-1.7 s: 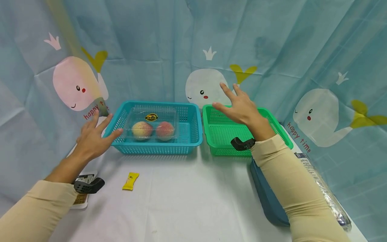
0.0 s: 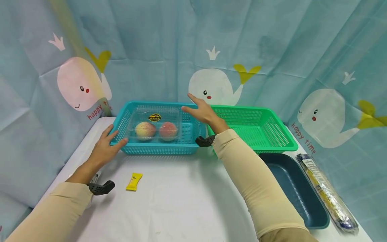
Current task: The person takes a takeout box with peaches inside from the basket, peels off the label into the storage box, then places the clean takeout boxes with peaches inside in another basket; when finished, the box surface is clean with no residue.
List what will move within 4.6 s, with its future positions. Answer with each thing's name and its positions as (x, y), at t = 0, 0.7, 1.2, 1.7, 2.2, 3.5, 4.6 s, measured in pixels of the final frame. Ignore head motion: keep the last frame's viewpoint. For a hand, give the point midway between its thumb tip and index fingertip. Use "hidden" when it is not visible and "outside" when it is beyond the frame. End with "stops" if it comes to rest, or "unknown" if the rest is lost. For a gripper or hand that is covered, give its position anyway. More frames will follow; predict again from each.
clear plastic takeout box with two peaches: (155, 126) (155, 126) (155, 126) (154, 126) (154, 125) (165, 115) (191, 151)
round black and gold label sticker: (155, 117) (155, 117) (155, 117) (155, 117) (152, 115) (167, 103) (194, 139)
right hand: (181, 100) (170, 109) (167, 115) (166, 120) (166, 114) (192, 104) (228, 142)

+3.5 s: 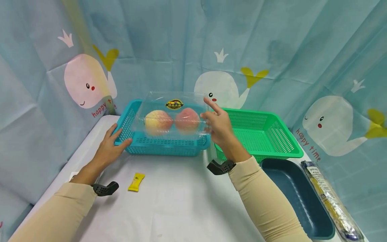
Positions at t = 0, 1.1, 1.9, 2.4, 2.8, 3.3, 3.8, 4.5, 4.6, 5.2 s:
clear plastic takeout box with two peaches: (172, 116) (198, 154) (207, 183) (205, 185) stops
round black and gold label sticker: (174, 104) (202, 141) (209, 172) (206, 176) stops
right hand: (199, 106) (236, 146) (238, 178) (233, 180) (232, 182) stops

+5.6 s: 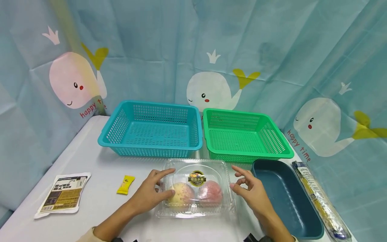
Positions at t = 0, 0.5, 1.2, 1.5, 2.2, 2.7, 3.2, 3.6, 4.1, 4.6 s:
round black and gold label sticker: (197, 178) (197, 178) (197, 178) (196, 178) (198, 177) (211, 166) (237, 163) (260, 166) (276, 176) (273, 187)
right hand: (228, 176) (213, 161) (194, 167) (192, 171) (196, 174) (208, 162) (235, 158) (258, 160) (274, 171) (270, 182)

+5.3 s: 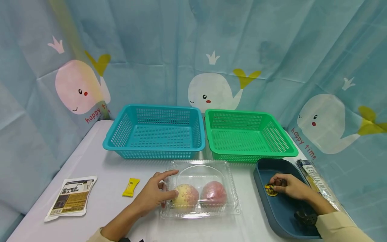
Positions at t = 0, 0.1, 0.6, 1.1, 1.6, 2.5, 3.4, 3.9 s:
clear plastic takeout box with two peaches: (200, 190) (200, 189) (200, 190) (200, 189) (200, 189) (200, 190) (200, 191) (205, 184)
right hand: (269, 188) (268, 189) (268, 192) (270, 188) (276, 171) (289, 142) (284, 149) (284, 149)

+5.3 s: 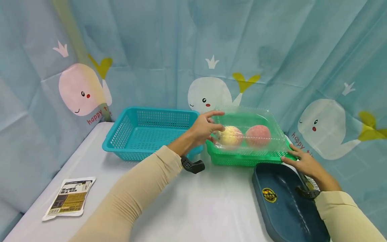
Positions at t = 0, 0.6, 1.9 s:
clear plastic takeout box with two peaches: (249, 132) (253, 135) (253, 142)
left hand: (222, 121) (231, 126) (232, 135)

